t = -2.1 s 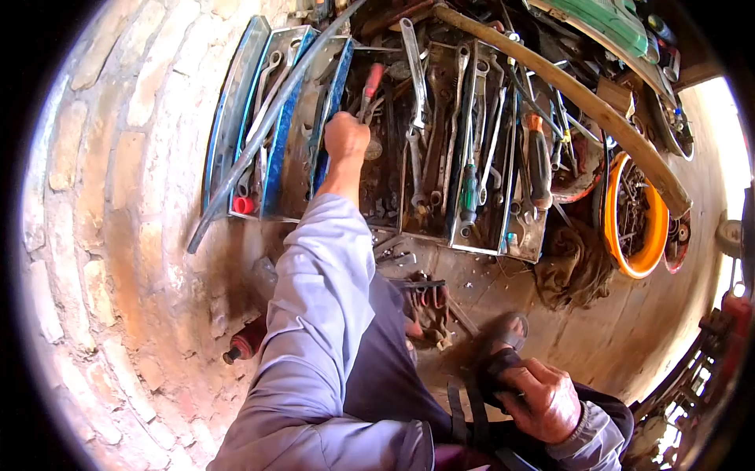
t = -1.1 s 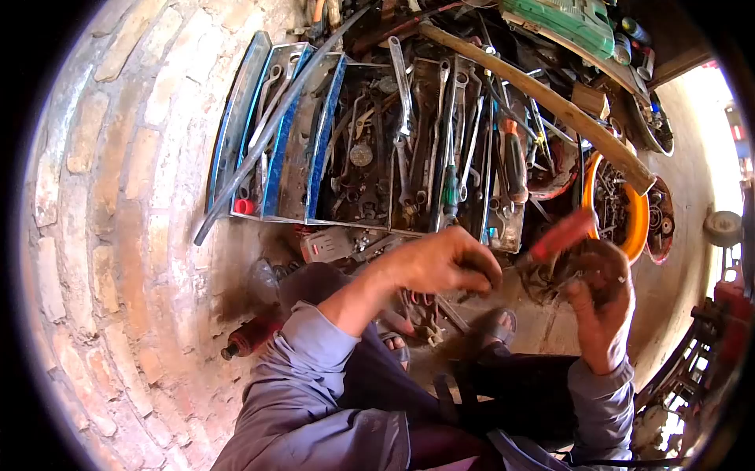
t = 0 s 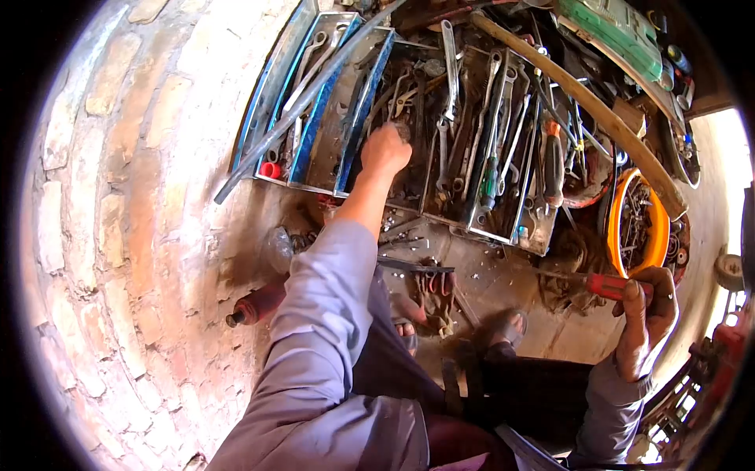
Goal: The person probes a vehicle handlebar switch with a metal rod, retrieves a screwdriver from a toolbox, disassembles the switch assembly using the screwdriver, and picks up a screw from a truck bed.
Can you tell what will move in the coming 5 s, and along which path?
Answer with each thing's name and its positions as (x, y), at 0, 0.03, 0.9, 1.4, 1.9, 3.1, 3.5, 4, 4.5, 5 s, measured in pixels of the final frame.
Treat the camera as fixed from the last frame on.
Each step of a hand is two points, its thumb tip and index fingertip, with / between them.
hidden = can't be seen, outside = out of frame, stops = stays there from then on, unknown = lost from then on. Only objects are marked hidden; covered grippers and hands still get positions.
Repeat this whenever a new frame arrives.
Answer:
short red-handled screwdriver: (597, 284) (598, 284) (566, 305) (568, 299) (569, 305) (571, 324) (565, 323) (555, 313) (544, 250) (340, 110)
blue-handled adjustable wrench: hidden hidden hidden hidden hidden (387, 118) (390, 121) (400, 128) (411, 136) (411, 136)
left hand: (401, 141)/(390, 132) (400, 143)/(388, 133) (388, 155)/(383, 151) (418, 163)/(413, 156) (411, 160)/(409, 154) (397, 140)/(381, 136) (396, 145)/(392, 142) (424, 122)/(424, 106) (515, 259)/(521, 244) (331, 130)/(333, 125)
right hand: (634, 280)/(635, 282) (633, 281)/(636, 282) (607, 307)/(615, 301) (604, 298)/(612, 291) (606, 304)/(614, 297) (607, 328)/(616, 320) (602, 327)/(611, 320) (592, 309)/(601, 302) (594, 229)/(589, 233) (596, 253)/(598, 243)

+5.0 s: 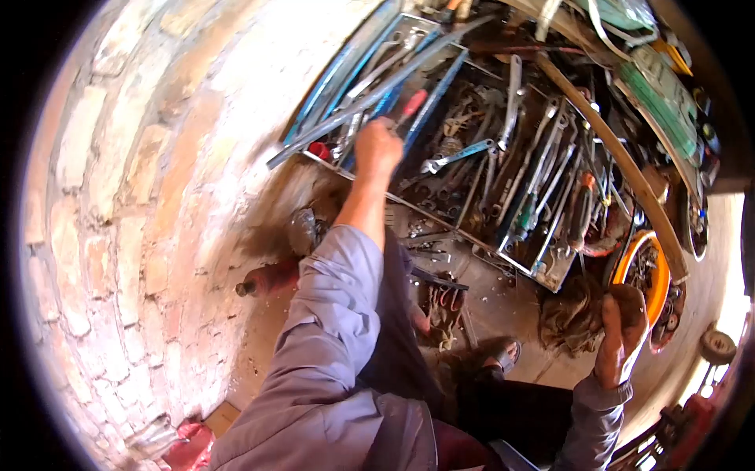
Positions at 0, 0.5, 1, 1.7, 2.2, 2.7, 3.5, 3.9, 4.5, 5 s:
long silver adjustable wrench: (512, 100) (512, 100) (512, 100) (512, 100) (512, 100) (512, 100) (512, 100) (512, 100) (514, 101) (480, 110)
dark steel wrench: (489, 181) (489, 181) (493, 164) (499, 159) (501, 144) (501, 143) (435, 135) hidden hidden hidden
left hand: (391, 129)/(393, 125) (460, 147)/(447, 142) (498, 195)/(482, 183) (488, 169)/(480, 161) (492, 144)/(491, 147) (498, 160)/(492, 168) (435, 147)/(428, 155) (443, 156)/(427, 138) (509, 148)/(492, 136) (460, 135)/(448, 127)
right hand: (611, 296)/(612, 289) (601, 315)/(605, 308) (598, 320)/(603, 313) (598, 333)/(605, 323) (595, 336)/(603, 325) (588, 329)/(594, 322) (585, 342)/(592, 332) (582, 340)/(590, 329) (586, 368)/(593, 361) (576, 360)/(586, 353)

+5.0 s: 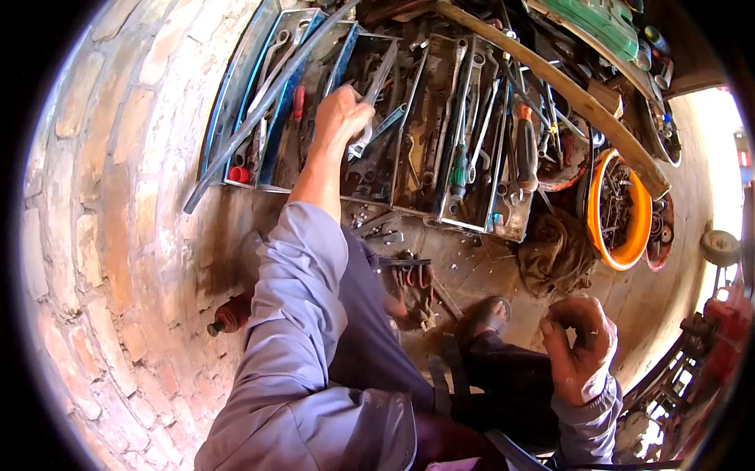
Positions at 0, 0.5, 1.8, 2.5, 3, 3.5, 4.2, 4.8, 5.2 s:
large adjustable wrench: hidden hidden (410, 97) (413, 98) (386, 89) stops
left hand: (366, 110)/(354, 106) (381, 113)/(367, 102) (392, 110)/(386, 111) (397, 111)/(396, 116) (374, 82)/(366, 92) (322, 63)/(349, 66) (470, 162)/(441, 154) (456, 166)/(437, 154) (447, 158)/(429, 146)
right hand: (550, 322)/(560, 312) (541, 317)/(550, 307) (539, 314)/(547, 303) (545, 324)/(553, 316) (552, 328)/(561, 318) (558, 327)/(567, 318) (543, 320)/(552, 305) stops

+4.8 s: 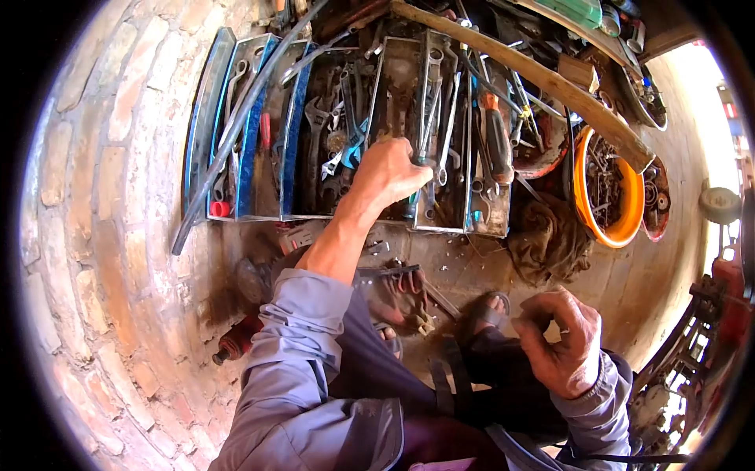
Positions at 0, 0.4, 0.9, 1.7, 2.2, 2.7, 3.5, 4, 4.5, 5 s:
green-handled screwdriver: (419, 162) (410, 160) (391, 156) hidden hidden hidden hidden hidden hidden hidden
metal socket wrench: (449, 124) (449, 124) (449, 124) (449, 124) (445, 130) (428, 94) (457, 153) (435, 88) (445, 110) (443, 99)
left hand: (423, 172)/(404, 161) (413, 164)/(395, 154) (391, 160)/(376, 159) (424, 170)/(442, 141) (456, 133)/(456, 116) (436, 101)/(434, 81) (457, 171)/(460, 155) (422, 106)/(428, 96) (433, 118)/(438, 104) (425, 151)/(425, 128)
right hand: (524, 323)/(531, 307) (519, 319)/(527, 304) (515, 317)/(522, 301) (515, 321)/(520, 305) (521, 328)/(527, 313) (524, 321)/(528, 307) (522, 318)/(526, 304) (519, 319)/(526, 304) (500, 180)/(511, 177) (457, 129)/(459, 124)

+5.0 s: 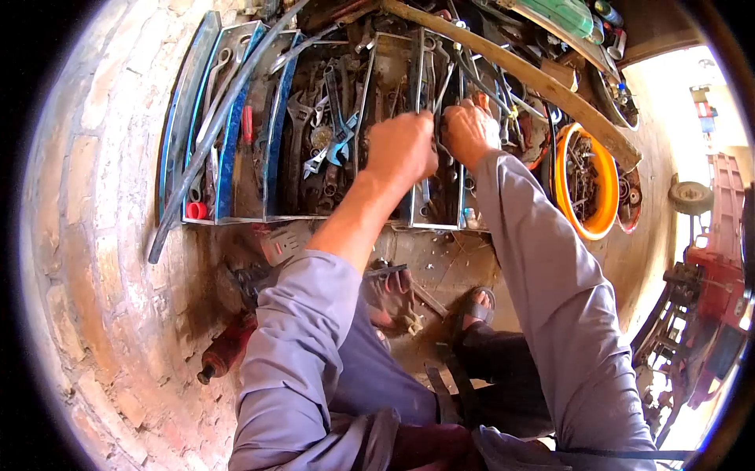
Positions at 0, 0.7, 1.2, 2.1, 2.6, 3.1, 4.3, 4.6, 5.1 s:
metal socket wrench: (440, 97) (422, 84) (427, 88) (443, 117) (441, 146) (436, 102) (444, 110) (447, 107) (441, 100)
flat metal blade: hidden hidden hidden hidden (491, 190) (504, 164) (487, 202) (486, 199) (486, 196)
left hand: (422, 148)/(422, 125) (400, 102)/(398, 85) (409, 109)/(408, 88) (448, 180)/(455, 143) (448, 152)/(456, 139) (423, 121)/(428, 113) (444, 157)/(453, 129) (440, 144)/(449, 132) (431, 133)/(439, 120)
right hand: (449, 127)/(451, 122) (447, 132)/(464, 132) (575, 173)/(583, 174) (473, 199)/(489, 193) (493, 194)/(492, 188) (518, 183)/(513, 186) (491, 213)/(503, 207) (491, 210)/(501, 207) (487, 205)/(496, 203)

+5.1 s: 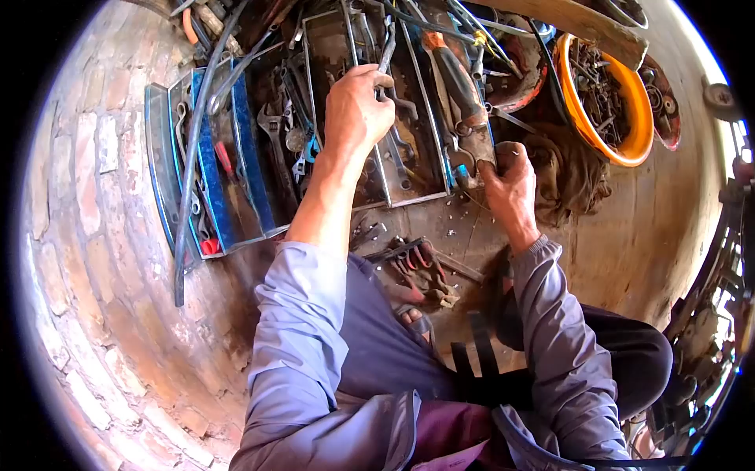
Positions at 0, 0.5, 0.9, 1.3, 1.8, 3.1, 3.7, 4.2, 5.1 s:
metal socket wrench: (386, 59) (390, 58) (392, 58) (392, 58) (392, 62) (402, 70) hidden hidden hidden
dirty brown rag: (566, 174) (566, 174) (572, 181) (574, 183) (577, 198) (562, 198) stops
long screwdriver with red and black handle: hidden hidden hidden (544, 137) (544, 137) (597, 164) (669, 427) hidden hidden
left hand: (381, 99)/(387, 82) (388, 98)/(391, 82) (389, 97)/(393, 83) (386, 99)/(392, 85) (388, 98)/(393, 85) (389, 96)/(378, 66) (626, 380)/(597, 334) unknown
right hand: (480, 157)/(492, 150) (507, 137)/(507, 141) (538, 165)/(551, 142) (551, 209)/(562, 191) (572, 238)/(581, 224) (583, 186)/(582, 191) (605, 456)/(608, 437) unknown

